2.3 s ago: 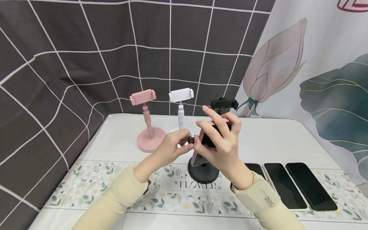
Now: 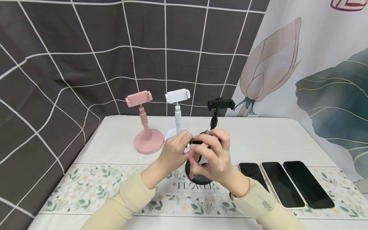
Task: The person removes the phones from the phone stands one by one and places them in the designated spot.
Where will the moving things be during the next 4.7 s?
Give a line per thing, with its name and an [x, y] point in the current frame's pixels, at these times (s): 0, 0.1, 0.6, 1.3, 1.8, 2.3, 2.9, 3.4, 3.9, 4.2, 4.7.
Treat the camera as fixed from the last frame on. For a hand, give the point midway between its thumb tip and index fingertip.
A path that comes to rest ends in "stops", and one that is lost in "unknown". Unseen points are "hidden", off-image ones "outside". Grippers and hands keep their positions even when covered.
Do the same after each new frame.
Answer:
pink-cased phone: [204, 155] [203, 159] [213, 178] [262, 178] [291, 166] [315, 165] [341, 182] [341, 184] [336, 183] [333, 183] [330, 184]
right hand: [195, 151] [191, 158] [200, 181] [256, 164] [284, 147] [304, 144] [327, 161] [326, 162] [322, 163] [318, 165] [316, 165]

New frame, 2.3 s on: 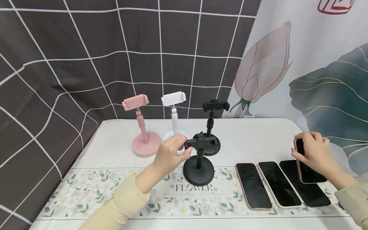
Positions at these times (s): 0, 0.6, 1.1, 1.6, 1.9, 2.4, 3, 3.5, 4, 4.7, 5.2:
pink-cased phone: [309, 163] [336, 179] [336, 181] [331, 180] [329, 180] [326, 181] [325, 183] [326, 183] [332, 181] stops
black phone stand: [200, 160] [200, 160] [201, 160] [201, 160] [201, 160] [201, 160] [201, 159] [200, 160] [199, 161] [226, 143] hidden
left hand: [190, 147] [191, 147] [190, 147] [191, 147] [191, 147] [191, 146] [192, 145] [203, 139] [208, 151] [235, 134] unknown
right hand: [298, 142] [321, 159] [321, 160] [317, 162] [314, 163] [312, 164] [310, 165] [303, 157] [276, 164] [237, 228] unknown

